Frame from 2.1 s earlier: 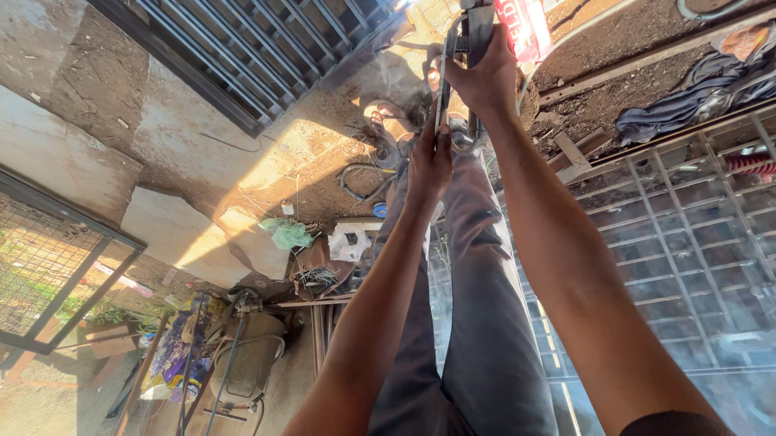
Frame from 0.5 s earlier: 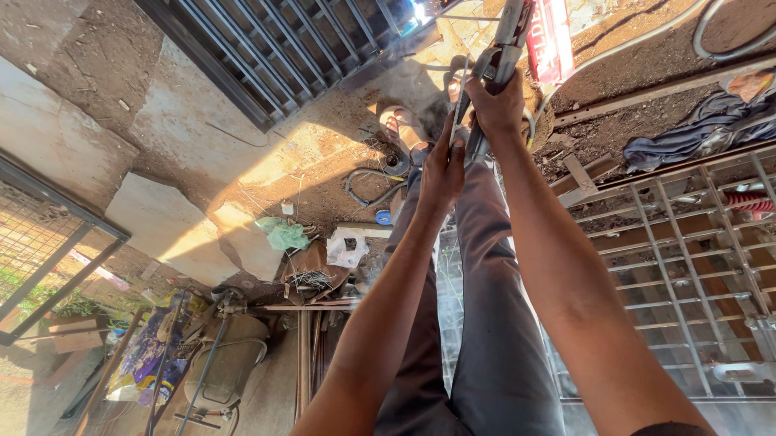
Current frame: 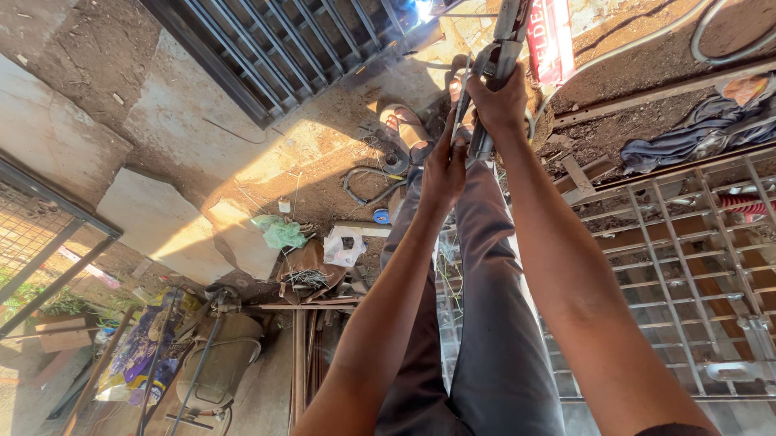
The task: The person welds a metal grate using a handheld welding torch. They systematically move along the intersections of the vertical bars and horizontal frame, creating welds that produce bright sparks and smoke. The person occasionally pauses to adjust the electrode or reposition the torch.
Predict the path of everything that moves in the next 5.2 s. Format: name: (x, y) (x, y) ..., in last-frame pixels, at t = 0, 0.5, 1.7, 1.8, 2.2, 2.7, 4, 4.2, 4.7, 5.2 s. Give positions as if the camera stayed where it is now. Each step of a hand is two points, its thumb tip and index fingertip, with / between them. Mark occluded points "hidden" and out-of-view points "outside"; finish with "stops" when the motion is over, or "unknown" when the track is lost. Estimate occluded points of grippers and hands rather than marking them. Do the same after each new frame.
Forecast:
black welding electrode holder: (501, 56) (501, 51) (495, 38) (491, 36) (495, 39) (505, 67) (493, 77) stops
thin spare welding rod: (458, 109) (460, 103) (462, 99) (459, 100) (460, 102) (458, 131) (447, 123) stops
left hand: (459, 139)/(451, 108) (461, 136)/(452, 106) (463, 136)/(450, 108) (462, 131)/(449, 100) (463, 131)/(451, 102) (460, 151)/(451, 121) (448, 151)/(438, 123) stops
right hand: (470, 77)/(492, 68) (469, 74)/(493, 68) (460, 66)/(491, 51) (458, 69)/(491, 50) (461, 70)/(492, 54) (474, 84)/(497, 78) (459, 92)/(485, 81) stops

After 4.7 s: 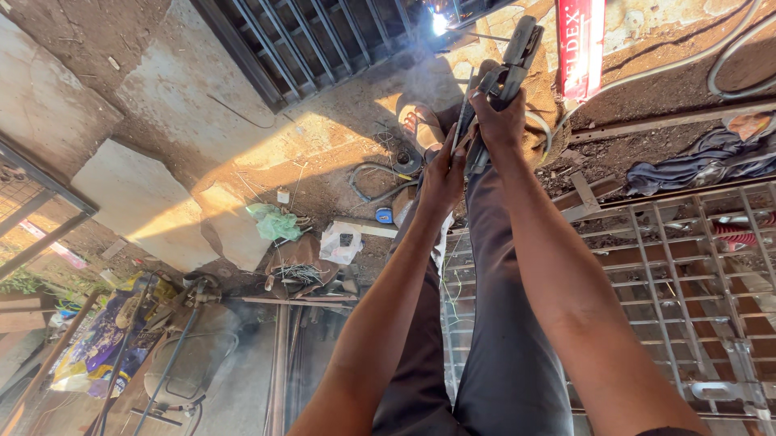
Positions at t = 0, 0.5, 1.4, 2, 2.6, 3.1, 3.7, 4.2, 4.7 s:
black welding electrode holder: (507, 76) (506, 77) (505, 86) (495, 98) (490, 98) (486, 95) (483, 93) (481, 87) (476, 107)
thin spare welding rod: (461, 119) (459, 121) (453, 122) (445, 124) (442, 128) (443, 130) (445, 130) (441, 128) (428, 133)
left hand: (460, 148)/(452, 121) (460, 147)/(451, 120) (458, 143)/(457, 123) (442, 151)/(446, 139) (438, 156)/(439, 134) (439, 154)/(438, 132) (444, 154)/(443, 136) (440, 154)/(442, 150) (429, 159)/(429, 148)
right hand: (473, 93)/(497, 85) (472, 94)/(498, 81) (472, 99)/(491, 93) (465, 101)/(482, 99) (459, 107)/(477, 107) (456, 109)/(477, 109) (452, 108)/(476, 103) (448, 104)/(476, 99) (448, 113)/(466, 112)

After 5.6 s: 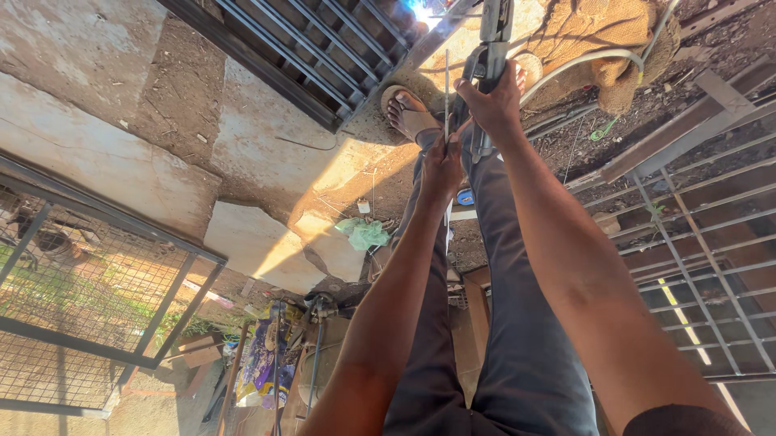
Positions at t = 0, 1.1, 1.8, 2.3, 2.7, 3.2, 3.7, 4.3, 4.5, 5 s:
black welding electrode holder: (492, 56) (491, 54) (490, 53) (488, 52) (491, 59) (482, 67) stops
left hand: (455, 133)/(457, 127) (455, 136)/(458, 126) (456, 130)/(460, 131) (455, 136)/(453, 124) (455, 132)/(466, 123) (450, 150)/(448, 134) stops
right hand: (459, 82)/(487, 70) (460, 82)/(487, 68) (458, 80)/(486, 65) (459, 78)/(485, 68) (460, 82)/(483, 70) (455, 95)/(481, 84) stops

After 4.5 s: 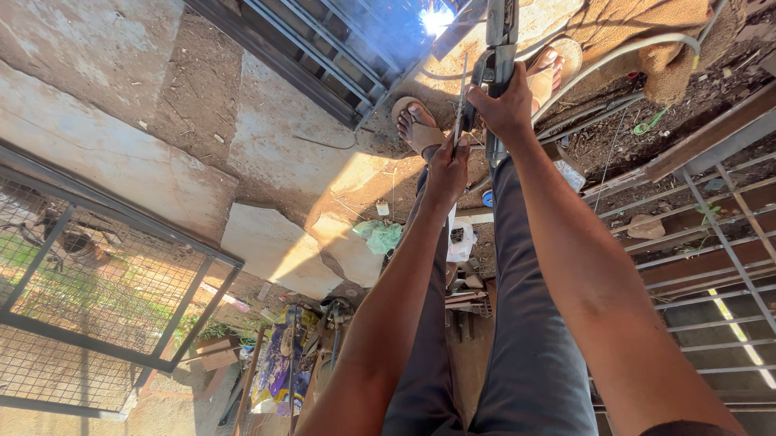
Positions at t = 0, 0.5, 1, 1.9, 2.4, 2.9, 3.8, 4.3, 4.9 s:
black welding electrode holder: (501, 58) (500, 58) (499, 58) (494, 80) (481, 73) stops
thin spare welding rod: (460, 114) (459, 115) (459, 115) (449, 129) stops
left hand: (463, 140)/(459, 124) (464, 139)/(462, 129) (463, 141)/(461, 124) (458, 146)/(463, 147) (452, 147)/(456, 149) (451, 150)/(455, 152) (451, 149)/(457, 156) (451, 148)/(452, 140) (451, 147)/(457, 145)
right hand: (471, 89)/(495, 72) (471, 89)/(495, 72) (470, 90)/(496, 73) (464, 103)/(491, 88) (453, 104)/(480, 82) stops

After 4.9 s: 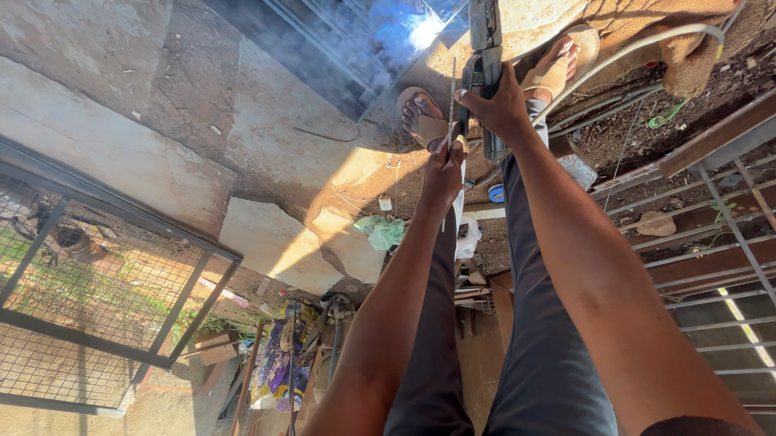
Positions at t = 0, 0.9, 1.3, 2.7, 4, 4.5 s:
black welding electrode holder: (486, 61) (487, 57) (488, 56) (474, 77) (586, 173) (636, 206)
thin spare welding rod: (450, 124) (452, 121) (452, 122) (435, 125) (545, 218) (592, 245)
left hand: (458, 142)/(464, 139) (459, 140)/(464, 144) (459, 139)/(467, 148) (444, 144)/(442, 128) (551, 222)/(550, 210) (600, 250)/(599, 233)
right hand: (461, 95)/(486, 75) (463, 93)/(488, 72) (463, 91)/(487, 70) (444, 99)/(469, 81) (553, 187)/(586, 180) (601, 219)/(628, 223)

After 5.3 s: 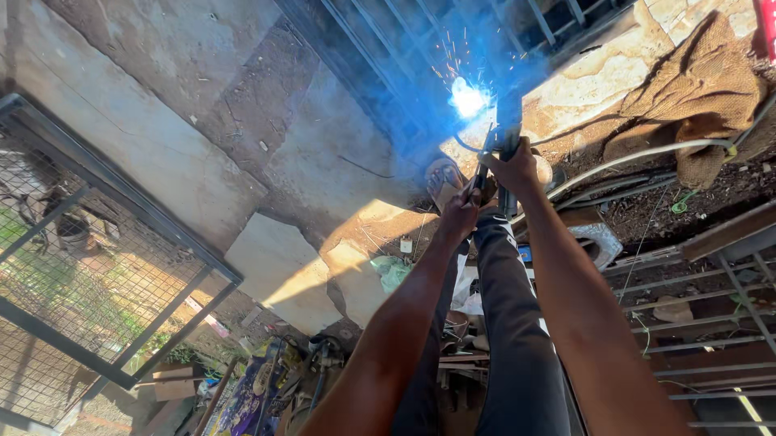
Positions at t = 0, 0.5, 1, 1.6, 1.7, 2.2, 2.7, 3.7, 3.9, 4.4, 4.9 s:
black welding electrode holder: (507, 131) (506, 130) (494, 130) (495, 128) (495, 128) (493, 127) (494, 126) (495, 124) (496, 123) (488, 124) (465, 160)
thin spare welding rod: (475, 177) (473, 180) (458, 182) (463, 182) (462, 181) (462, 183) (463, 181) (463, 180) (463, 177) (451, 174) (415, 194)
left hand: (477, 189)/(479, 181) (478, 188)/(481, 181) (465, 193)/(468, 186) (469, 191)/(476, 190) (469, 191)/(476, 192) (468, 193)/(476, 188) (473, 186)/(481, 187) (470, 188)/(475, 183) (470, 187)/(476, 182) (461, 187)/(466, 189) (425, 199)/(433, 192)
right hand: (483, 156)/(512, 145) (482, 150)/(503, 135) (470, 154)/(491, 136) (472, 155)/(497, 136) (472, 155)/(497, 136) (473, 155)/(496, 135) (473, 155)/(496, 134) (475, 151)/(499, 133) (474, 147)/(494, 130) (462, 144)/(480, 132) (447, 163)/(457, 165)

